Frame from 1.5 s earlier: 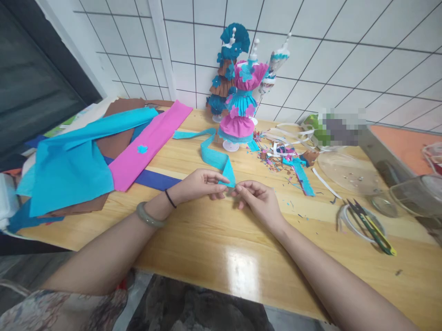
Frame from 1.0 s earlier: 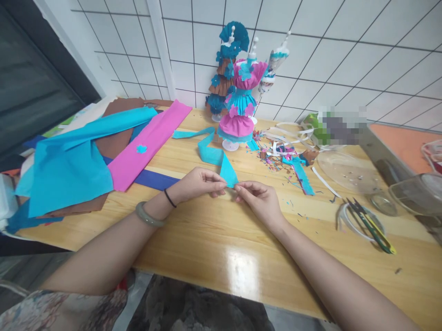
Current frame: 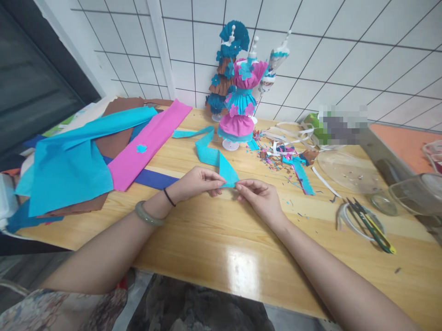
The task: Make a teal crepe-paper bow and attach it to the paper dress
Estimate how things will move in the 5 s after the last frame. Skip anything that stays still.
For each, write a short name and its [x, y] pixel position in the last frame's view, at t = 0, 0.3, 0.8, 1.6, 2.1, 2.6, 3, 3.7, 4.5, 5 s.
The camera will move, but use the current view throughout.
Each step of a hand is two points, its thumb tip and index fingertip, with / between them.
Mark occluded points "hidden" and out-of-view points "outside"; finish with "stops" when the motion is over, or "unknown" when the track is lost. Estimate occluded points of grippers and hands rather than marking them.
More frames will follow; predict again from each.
right hand: [237, 187]/[236, 186] [234, 193]/[233, 185] [239, 184]/[235, 185] [236, 191]/[229, 186] [239, 192]/[228, 187] [239, 195]/[228, 187] [238, 194]/[227, 186] [241, 192]/[230, 187] [238, 187]/[233, 189] [235, 190]/[233, 192]

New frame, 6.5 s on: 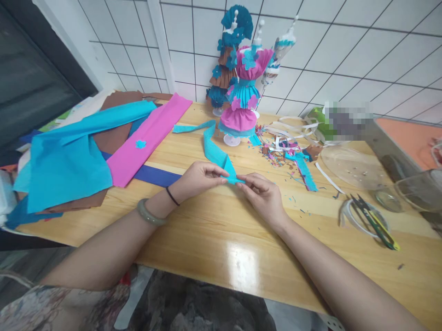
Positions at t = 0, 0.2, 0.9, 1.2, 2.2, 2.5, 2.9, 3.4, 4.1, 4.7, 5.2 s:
left hand: [228, 181]/[229, 177] [229, 180]/[228, 176] [227, 180]/[227, 181] [229, 186]/[232, 181] [230, 186]/[232, 185] [228, 184]/[230, 185] [228, 182]/[230, 182] [228, 182]/[230, 181] [225, 179]/[227, 178] [226, 180]/[226, 180] [228, 185]/[229, 174]
right hand: [240, 185]/[235, 178] [240, 185]/[234, 180] [241, 184]/[237, 181] [238, 188]/[234, 186] [237, 187]/[234, 187] [239, 185]/[235, 183] [239, 185]/[237, 182] [240, 186]/[236, 185] [243, 185]/[241, 183] [242, 185]/[240, 185] [241, 187]/[244, 182]

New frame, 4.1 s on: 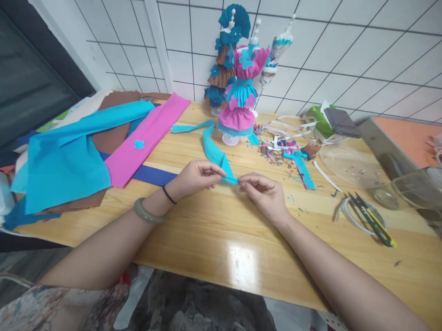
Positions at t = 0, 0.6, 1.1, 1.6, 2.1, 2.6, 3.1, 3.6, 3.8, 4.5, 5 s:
left hand: [223, 178]/[225, 177] [224, 180]/[224, 179] [226, 184]/[227, 174] [227, 187]/[229, 190] [227, 186]/[230, 187] [227, 184]/[230, 187] [224, 178]/[227, 174] [226, 181]/[228, 178] [226, 180]/[228, 176] [225, 180]/[227, 181] [227, 184]/[228, 184]
right hand: [242, 184]/[239, 182] [241, 184]/[238, 184] [239, 186]/[242, 181] [234, 191]/[234, 185] [237, 188]/[237, 183] [238, 188]/[236, 185] [241, 185]/[236, 184] [237, 185]/[235, 181] [238, 185]/[235, 181] [236, 187]/[233, 181] [234, 188]/[231, 185]

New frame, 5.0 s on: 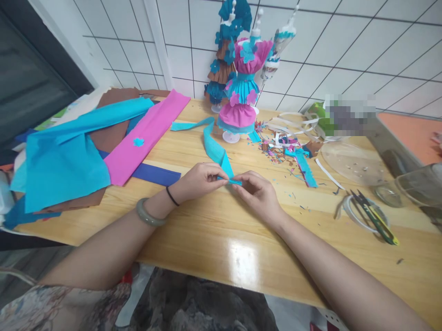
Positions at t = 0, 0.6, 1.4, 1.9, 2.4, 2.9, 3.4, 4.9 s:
right hand: [234, 186]/[232, 183] [235, 186]/[232, 183] [240, 183]/[237, 178] [242, 181]/[239, 180] [242, 181]/[239, 180] [238, 182]/[241, 181] [236, 190]/[235, 188] [242, 183]/[234, 183]

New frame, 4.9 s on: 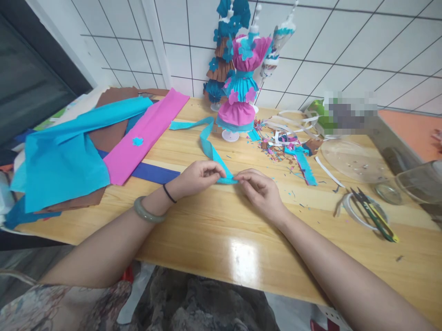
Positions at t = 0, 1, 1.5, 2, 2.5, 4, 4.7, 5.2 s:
left hand: [221, 176]/[226, 177] [228, 178]/[229, 173] [227, 176]/[228, 176] [228, 182]/[230, 182] [227, 180]/[230, 180] [226, 178]/[228, 178] [223, 178]/[228, 177] [227, 185]/[230, 179]

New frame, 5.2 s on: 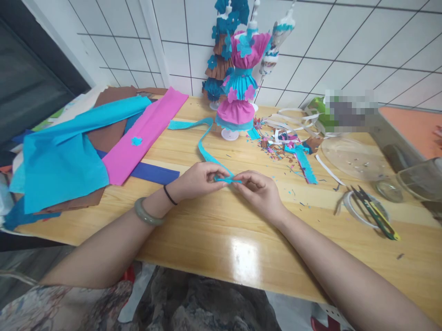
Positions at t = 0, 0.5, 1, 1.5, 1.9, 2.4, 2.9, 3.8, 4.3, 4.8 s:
long teal crepe-paper strip: [204, 152] [204, 152] [204, 152] [203, 151] [204, 151] [206, 150] [213, 146] [213, 147] [211, 148] [207, 151]
left hand: [227, 184]/[229, 178] [227, 184]/[230, 183] [227, 182]/[229, 183] [224, 178]/[228, 175] [223, 174]/[228, 175] [229, 178]/[229, 175] [226, 175]/[229, 173] [228, 180]/[230, 180] [227, 178]/[229, 177] [226, 177]/[226, 175]

